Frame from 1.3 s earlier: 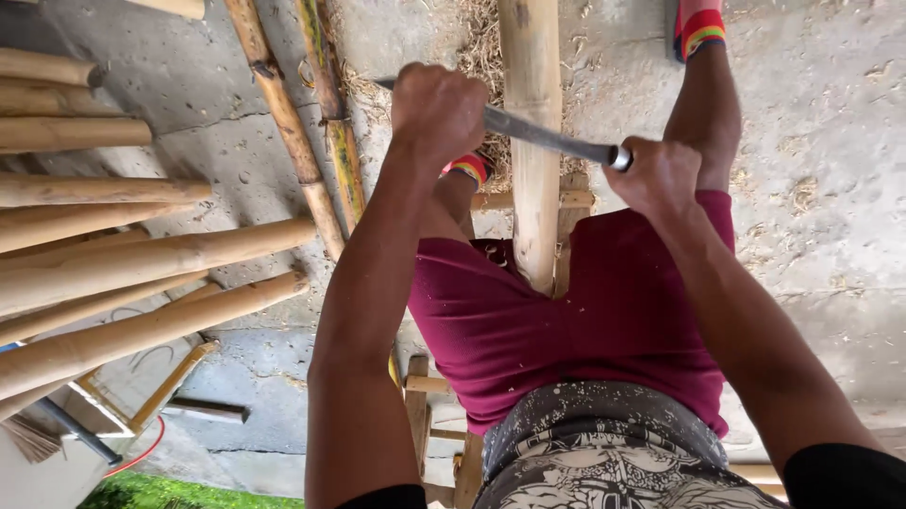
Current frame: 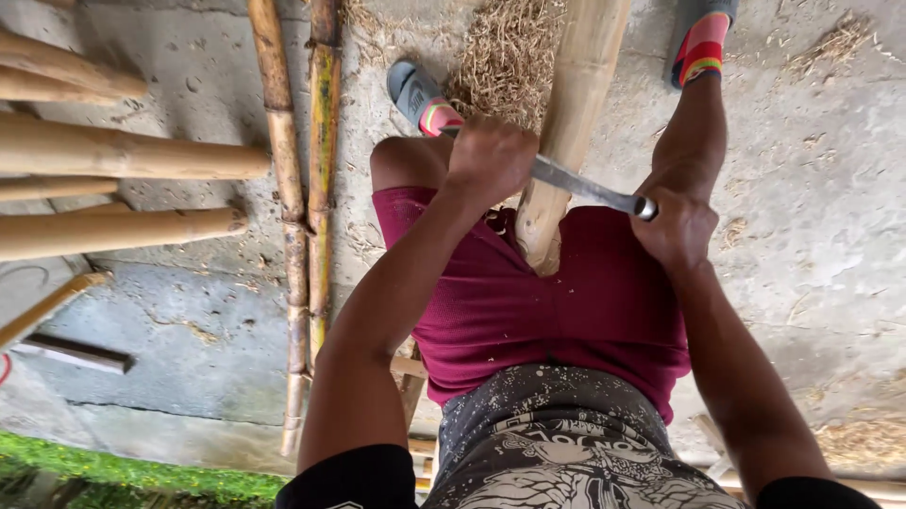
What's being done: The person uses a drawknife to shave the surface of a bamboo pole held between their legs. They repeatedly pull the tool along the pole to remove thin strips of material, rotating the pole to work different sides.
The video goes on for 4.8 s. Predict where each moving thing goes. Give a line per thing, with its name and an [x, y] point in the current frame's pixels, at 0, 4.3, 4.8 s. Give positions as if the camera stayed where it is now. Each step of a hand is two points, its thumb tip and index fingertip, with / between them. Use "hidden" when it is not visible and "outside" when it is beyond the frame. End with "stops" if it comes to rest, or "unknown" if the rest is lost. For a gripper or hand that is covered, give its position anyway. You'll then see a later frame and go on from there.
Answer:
long steel knife with black handle: [563, 180] [604, 85] [605, 80]
left hand: [522, 146]/[513, 153] [552, 65]/[524, 46] [556, 73]/[523, 52]
right hand: [642, 189]/[657, 209] [636, 105]/[656, 108] [643, 88]/[675, 117]

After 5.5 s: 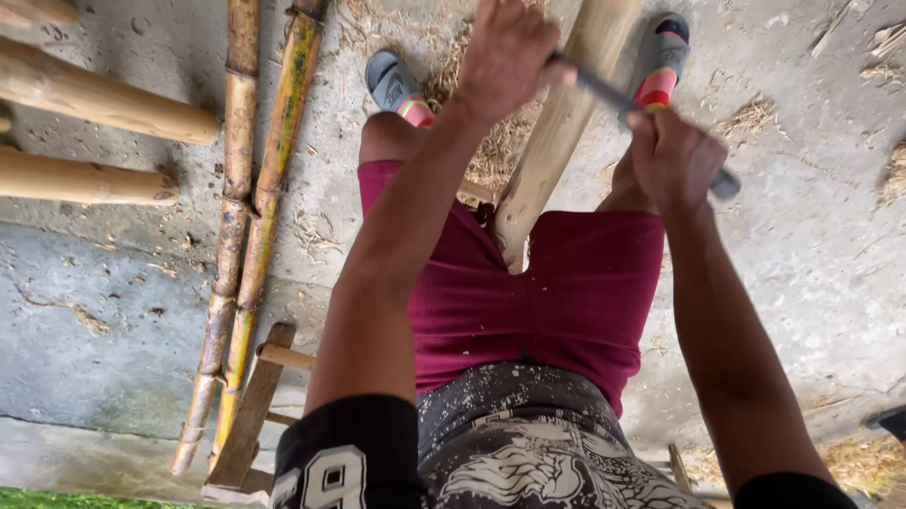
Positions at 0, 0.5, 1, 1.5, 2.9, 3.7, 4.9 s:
long steel knife with black handle: [612, 96] [610, 41] [608, 60] [597, 177] [611, 137] [622, 64] [631, 77]
left hand: [581, 73]/[547, 46] [551, 46]/[524, 26] [553, 46]/[514, 24] [564, 160]/[532, 136] [570, 129]/[536, 108] unknown
right hand: [637, 120]/[649, 128] [640, 74]/[670, 97] [634, 73]/[666, 94] [623, 188]/[640, 202] [631, 158]/[651, 172] [657, 91]/[686, 111] [662, 92]/[697, 117]

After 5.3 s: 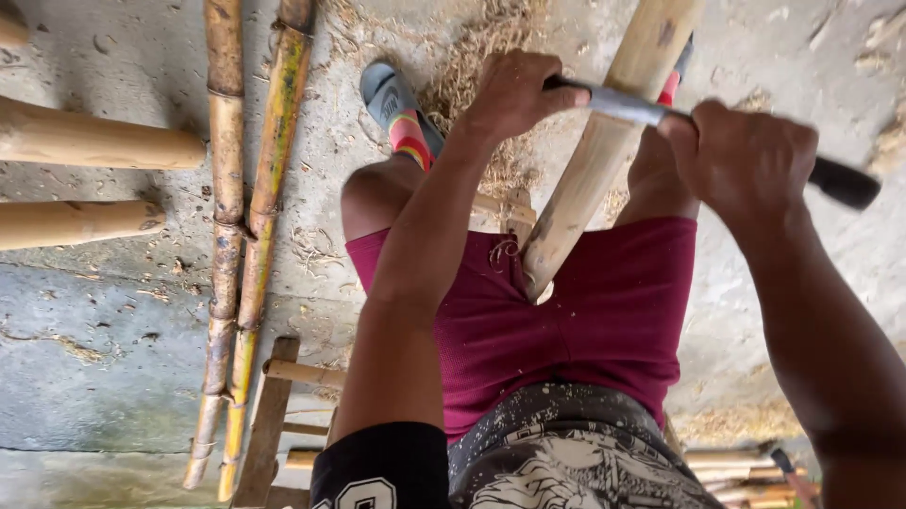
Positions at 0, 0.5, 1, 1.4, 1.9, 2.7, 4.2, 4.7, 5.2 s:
long steel knife with black handle: [640, 110] [632, 122] [620, 183] [665, 95] [668, 112] [687, 26] [645, 91] [624, 85] [616, 98]
thick pale shaved bamboo pole: [606, 139] [606, 139] [606, 139] [606, 139] [610, 155] [663, 114] [616, 151] [601, 143] [582, 151]
left hand: [587, 105]/[547, 105] [569, 115]/[541, 120] [565, 179]/[528, 174] [581, 106]/[553, 42] [617, 175]/[578, 139] [628, 175]/[607, 151] [617, 169]/[583, 149] [615, 175]/[576, 156] [603, 181]/[568, 148]
right hand: [671, 125]/[712, 150] [650, 123]/[692, 138] [636, 184]/[668, 192] [692, 158]/[700, 179] [659, 190]/[669, 194] [654, 66]/[689, 60] [623, 91]/[649, 93] [612, 107]/[632, 113] [604, 111]/[623, 115]

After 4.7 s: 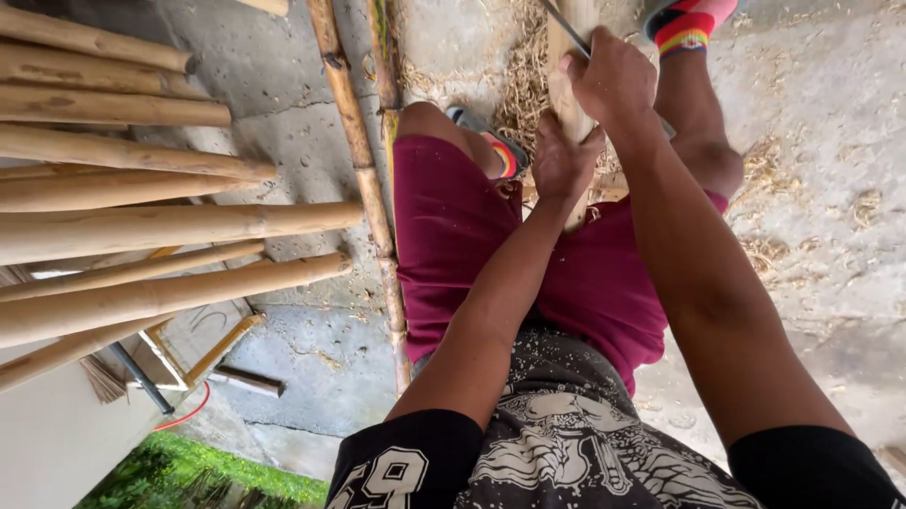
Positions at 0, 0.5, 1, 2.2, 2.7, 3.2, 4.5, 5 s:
long steel knife with black handle: [569, 31] [573, 45] [614, 82] [604, 120] [601, 115] [607, 148] [611, 148] [605, 115]
thick pale shaved bamboo pole: [571, 96] [569, 107] [592, 123] stops
left hand: [602, 121]/[562, 117] [599, 131]/[549, 112] [520, 113]/[497, 76] [526, 118]/[516, 117] [519, 121]/[516, 117] [524, 144]/[520, 137] [526, 161]/[517, 150] [515, 120]/[502, 116]
right hand: [563, 58]/[596, 53] [562, 64]/[593, 57] [614, 105]/[639, 99] [682, 104]/[705, 114] [696, 80]/[700, 108] [697, 104]/[699, 137] [690, 119]/[709, 143] [702, 80]/[704, 112]

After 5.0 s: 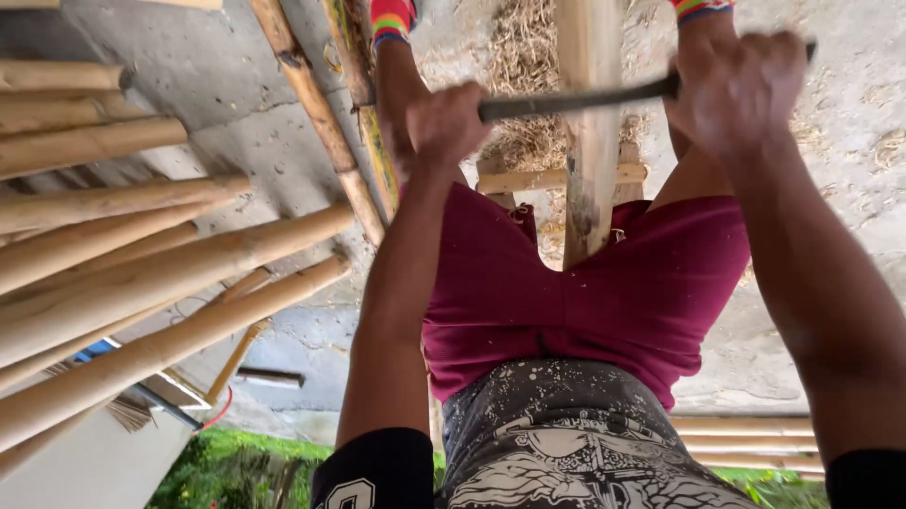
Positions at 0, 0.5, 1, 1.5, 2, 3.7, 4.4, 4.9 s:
long steel knife with black handle: [595, 99] [594, 82] [594, 81] [595, 74] [582, 59] hidden [604, 56] [609, 57]
left hand: [493, 113]/[478, 110] [483, 84]/[470, 89] [488, 90]/[475, 93] [487, 94]/[476, 94] [480, 75]/[463, 77] unknown
right hand: [705, 50]/[709, 87] outside/[718, 27] [708, 39]/[706, 61] [707, 34]/[712, 67] [702, 37]/[702, 60] outside [654, 56]/[710, 47] [664, 56]/[730, 61]

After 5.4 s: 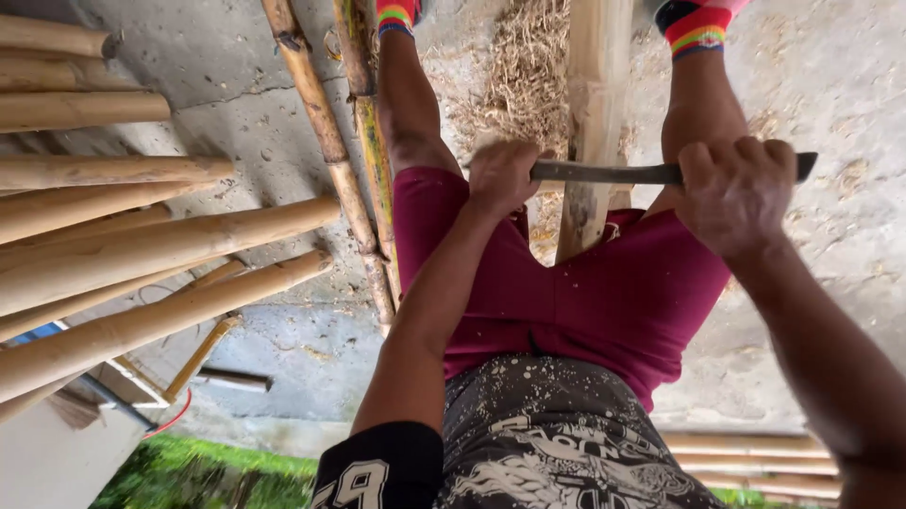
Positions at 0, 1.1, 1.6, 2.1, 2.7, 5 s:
long steel knife with black handle: [623, 174] [621, 98] [608, 48] [620, 42] [656, 36] hidden
thick pale shaved bamboo pole: [596, 120] [596, 120] [596, 120] [596, 120] [573, 54] [566, 75]
left hand: [551, 157]/[536, 156] [534, 92]/[531, 83] [528, 46]/[517, 44] [534, 39]/outside [598, 62]/[588, 17] [580, 135]/[549, 121]
right hand: [714, 149]/[713, 170] [726, 89]/[733, 113] [710, 33]/[736, 65] [665, 74]/[682, 79] [627, 79]/[639, 94] unknown

